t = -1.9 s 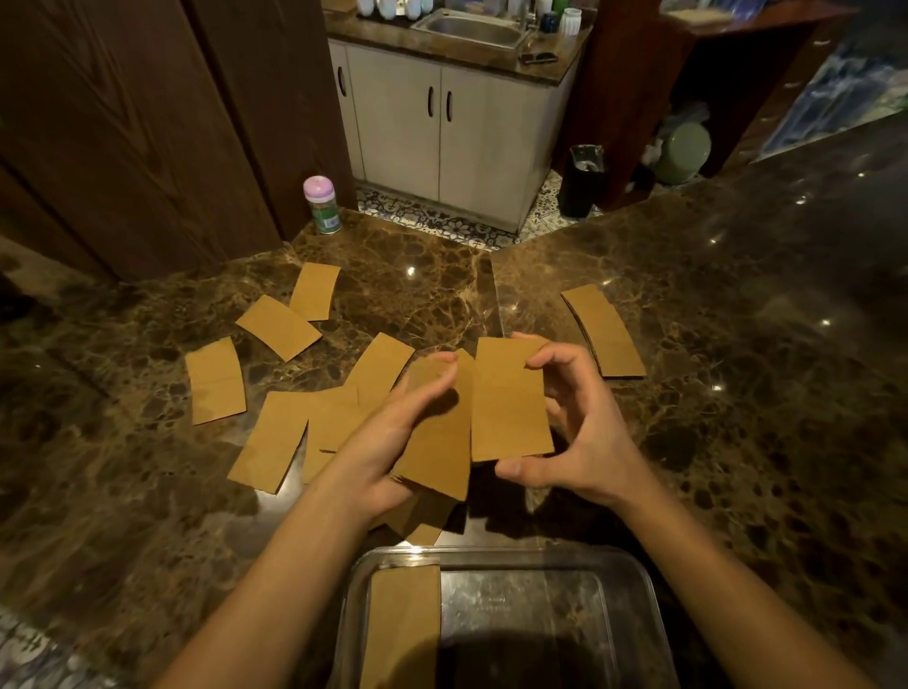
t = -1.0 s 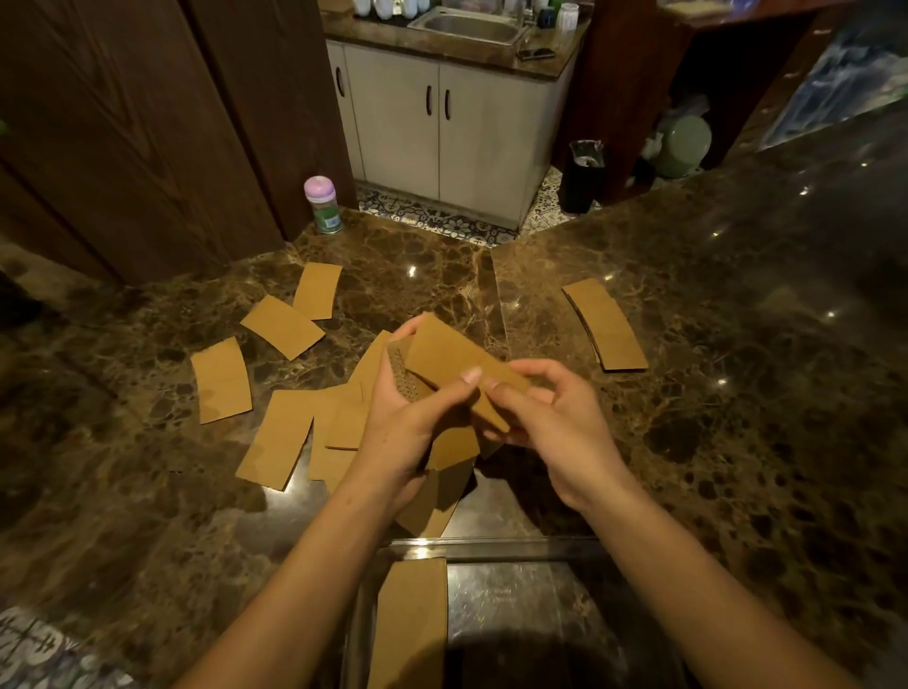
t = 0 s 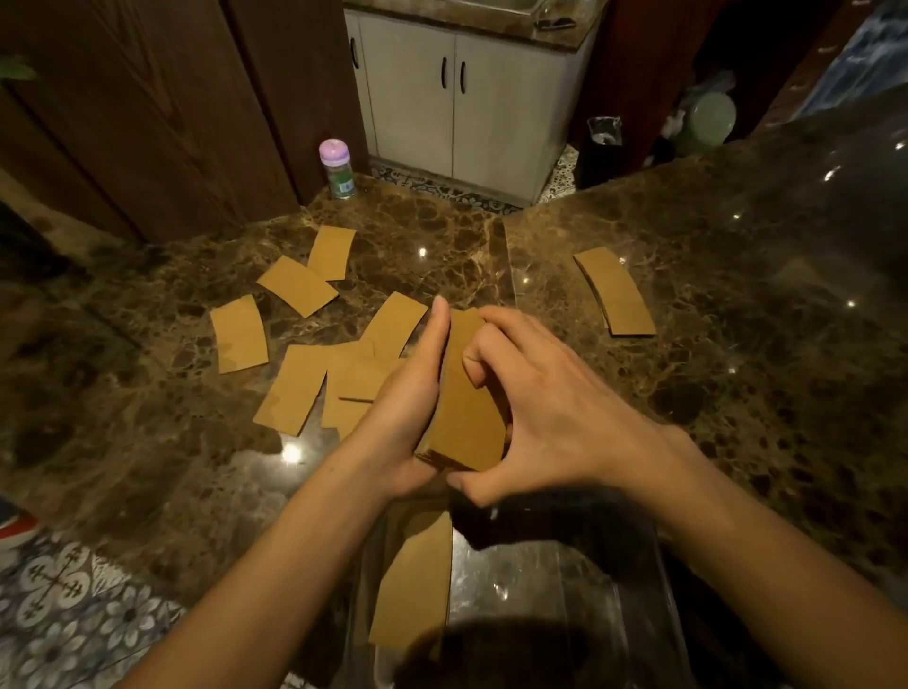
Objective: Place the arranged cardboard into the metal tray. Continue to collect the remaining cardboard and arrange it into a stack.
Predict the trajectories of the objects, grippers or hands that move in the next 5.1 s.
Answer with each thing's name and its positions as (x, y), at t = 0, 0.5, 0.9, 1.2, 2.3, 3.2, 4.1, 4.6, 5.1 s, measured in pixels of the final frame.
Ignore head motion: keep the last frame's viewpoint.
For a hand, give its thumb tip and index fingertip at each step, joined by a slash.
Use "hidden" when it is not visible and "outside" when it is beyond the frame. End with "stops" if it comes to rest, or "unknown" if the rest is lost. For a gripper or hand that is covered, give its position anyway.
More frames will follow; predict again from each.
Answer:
stack of brown cardboard sleeves: (465, 398) (507, 500) (495, 580) (485, 591) (478, 580) (484, 556) stops
stack of brown cardboard sleeves: (363, 381) (363, 381) (363, 381) (363, 381) (363, 381) (418, 413) (425, 355) (440, 347) (445, 346)
left hand: (455, 301)/(511, 338) (417, 409)/(427, 375) (447, 658)/(462, 550) (415, 642)/(453, 566) (426, 611)/(447, 550) (408, 420)/(413, 352) (407, 357)/(417, 317) (430, 327)/(449, 326) (450, 320)/(485, 328)
right hand: (450, 485)/(474, 379) (508, 642)/(515, 489) outside/(490, 559) outside/(482, 563) (461, 665)/(467, 553) (406, 444)/(465, 364) (538, 362)/(537, 336) (547, 340)/(545, 315) (538, 319)/(538, 294)

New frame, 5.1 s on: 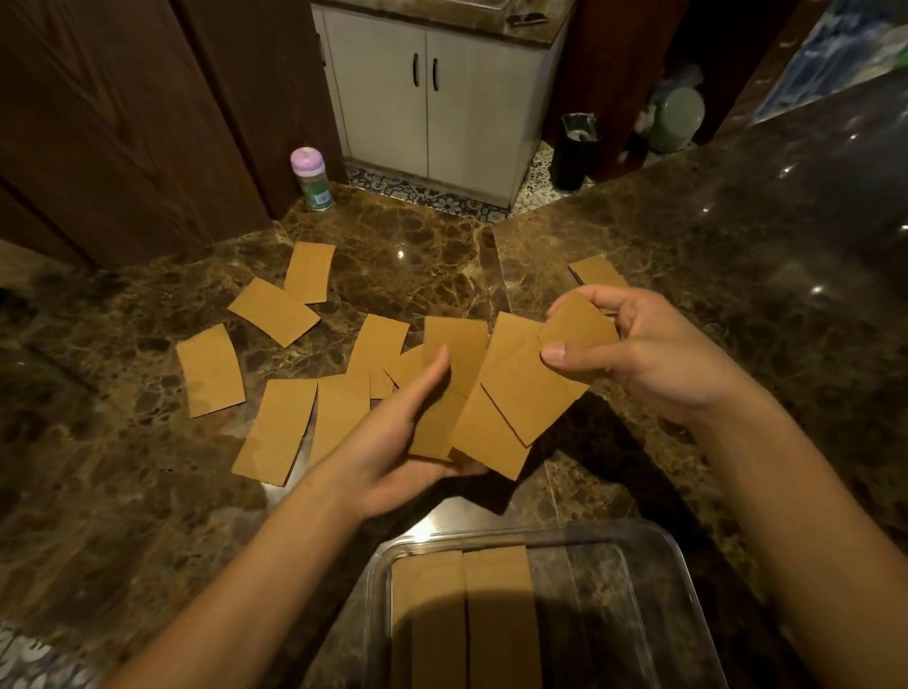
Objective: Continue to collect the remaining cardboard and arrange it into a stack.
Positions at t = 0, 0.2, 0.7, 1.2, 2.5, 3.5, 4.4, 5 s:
stack of brown cardboard sleeves: (451, 391) (475, 406) (458, 397) (421, 412) (389, 377) (347, 372) (380, 382) (384, 365)
left hand: (454, 360)/(492, 364) (495, 409)/(518, 395) (480, 396)/(497, 376) (413, 338)/(464, 348) (419, 339)/(402, 309) (357, 341)/(322, 295) (412, 365)/(377, 316) (419, 348)/(390, 304)
right hand: (554, 356)/(549, 324) (527, 354)/(526, 325) (515, 349)/(517, 302) (415, 492)/(423, 394) (460, 308)/(468, 248) (431, 387)/(471, 355) (486, 338)/(481, 311) (467, 325)/(463, 299)

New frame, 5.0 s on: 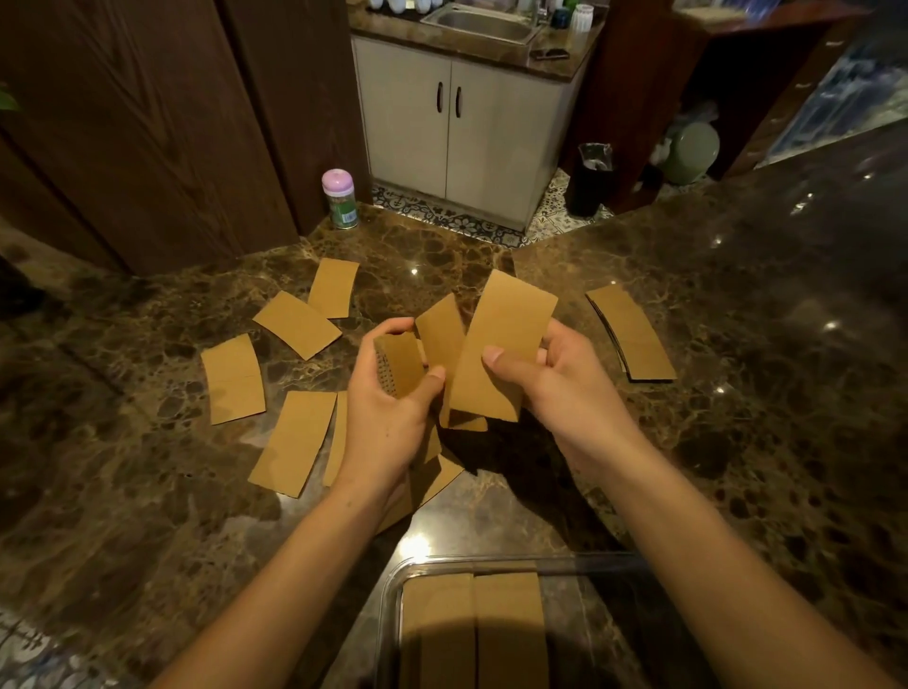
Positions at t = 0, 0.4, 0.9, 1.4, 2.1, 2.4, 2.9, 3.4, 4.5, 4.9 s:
stack of brown cardboard sleeves: (407, 384) (423, 413) (422, 443) (411, 376) (434, 408) (419, 394) (427, 399) (433, 376) (482, 448) (502, 490)
left hand: (441, 368)/(416, 324) (437, 379)/(464, 377) (428, 348)/(476, 361) (416, 336)/(413, 304) (423, 331)/(437, 329) (457, 395)/(420, 326) (465, 391)/(435, 330) (444, 334)/(421, 286) (476, 371)/(520, 381) (526, 440)/(585, 444)
right hand: (490, 349)/(487, 323) (505, 330)/(488, 314) (465, 358)/(465, 357) (473, 347)/(451, 340) (488, 401)/(466, 375) (514, 377)/(467, 351) (499, 391)/(490, 309) (487, 377)/(507, 394) (488, 584)/(496, 458) outside/(538, 516)

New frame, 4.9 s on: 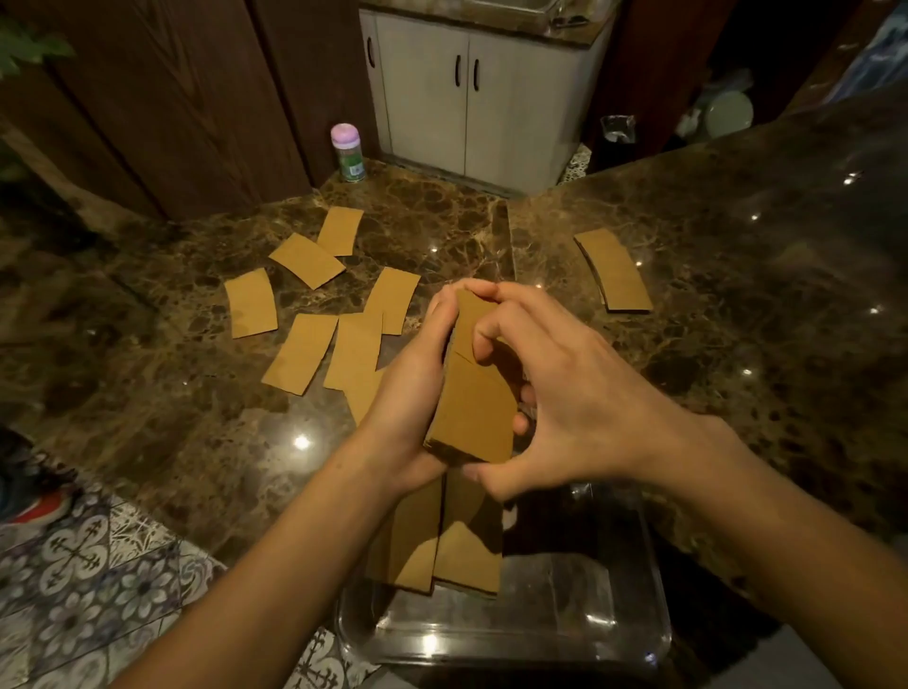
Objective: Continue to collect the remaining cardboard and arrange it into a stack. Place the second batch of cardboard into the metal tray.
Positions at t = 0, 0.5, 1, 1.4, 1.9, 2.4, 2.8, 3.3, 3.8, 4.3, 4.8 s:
stack of brown cardboard sleeves: (474, 386) (544, 488) (536, 536) (530, 538) (526, 526) (533, 480) stops
stack of brown cardboard sleeves: (349, 355) (349, 355) (349, 355) (349, 355) (349, 355) (349, 355) (349, 355) (364, 331) (380, 328) (390, 310) (398, 285)
left hand: (463, 291)/(512, 296) (496, 508)/(499, 461) (442, 595)/(486, 502) (441, 573)/(488, 500) (443, 574)/(487, 502) (481, 506)/(471, 429) (325, 318)/(241, 279) (375, 327)/(340, 284) (381, 328)/(350, 301) (382, 305)/(368, 286) (397, 278)/(392, 250)
right hand: (468, 480)/(473, 354) (562, 601)/(534, 463) (552, 631)/(514, 500) (546, 629)/(513, 492) (522, 602)/(512, 489) (469, 475)/(498, 459) (407, 421)/(367, 299) (365, 351)/(366, 273) (384, 345)/(401, 293) (404, 305)/(392, 280) (401, 253)/(415, 231)

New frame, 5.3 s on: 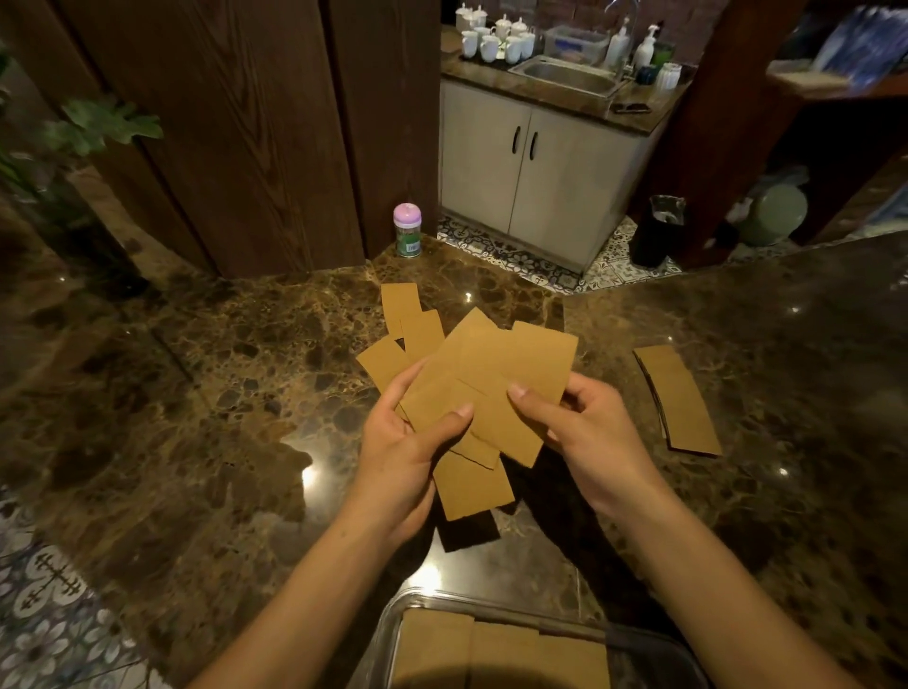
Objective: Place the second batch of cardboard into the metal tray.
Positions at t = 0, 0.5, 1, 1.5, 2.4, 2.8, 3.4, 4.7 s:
stack of brown cardboard sleeves: (475, 405) (473, 409) (494, 416) (581, 417) (509, 414) (490, 474) (383, 426) (341, 380)
small bunch of brown cardboard sleeves: (404, 334) (404, 334) (404, 334) (404, 334) (404, 334) (404, 334) (404, 334) (366, 304)
left hand: (469, 412)/(440, 360) (470, 405)/(447, 361) (468, 375)/(457, 354) (427, 404)/(445, 377) (510, 381)/(540, 402) (507, 394)/(543, 411) (379, 376)/(382, 364) (322, 344)/(324, 337)
right hand: (517, 389)/(511, 371) (559, 381)/(560, 356) (522, 416)/(512, 387) (582, 414)/(559, 388) (485, 436)/(550, 329) (466, 559)/(492, 420) (416, 415)/(446, 356) (350, 324)/(382, 300)

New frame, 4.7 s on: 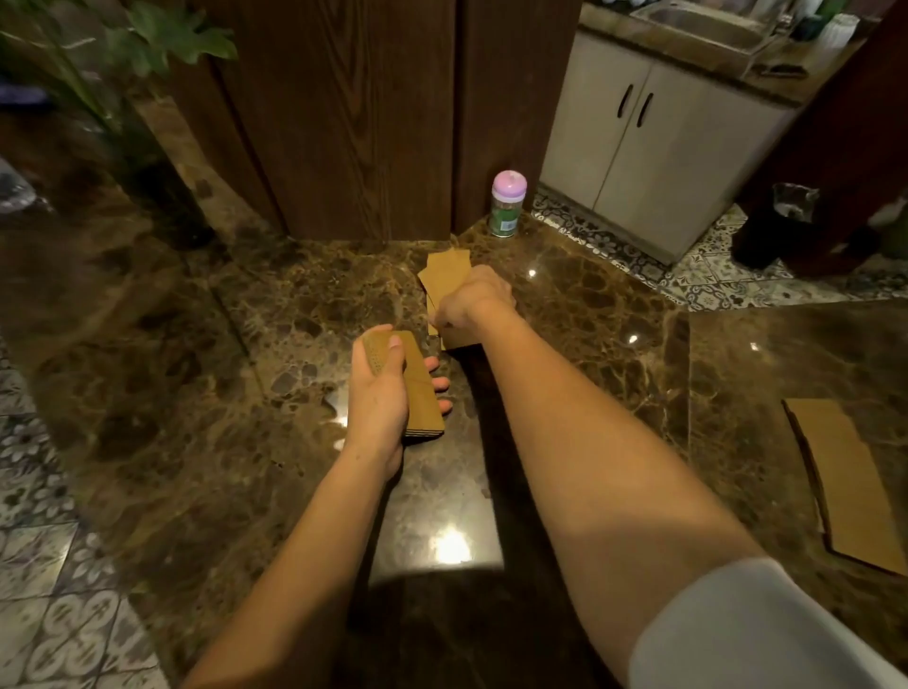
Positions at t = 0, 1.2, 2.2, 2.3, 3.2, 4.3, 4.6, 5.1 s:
stack of brown cardboard sleeves: (411, 384) outside (617, 611) (613, 613) (683, 686) outside (659, 681) outside
small bunch of brown cardboard sleeves: (448, 291) outside outside outside outside hidden outside outside
left hand: (395, 338)/(398, 329) outside/(685, 571) (696, 625)/(686, 556) (688, 621)/(647, 493) outside/(723, 534) outside (743, 645)/(724, 514) outside/(841, 621)
right hand: (426, 312)/(465, 286) (819, 673)/(831, 588) outside/(768, 651) outside/(775, 663) outside outside outside outside

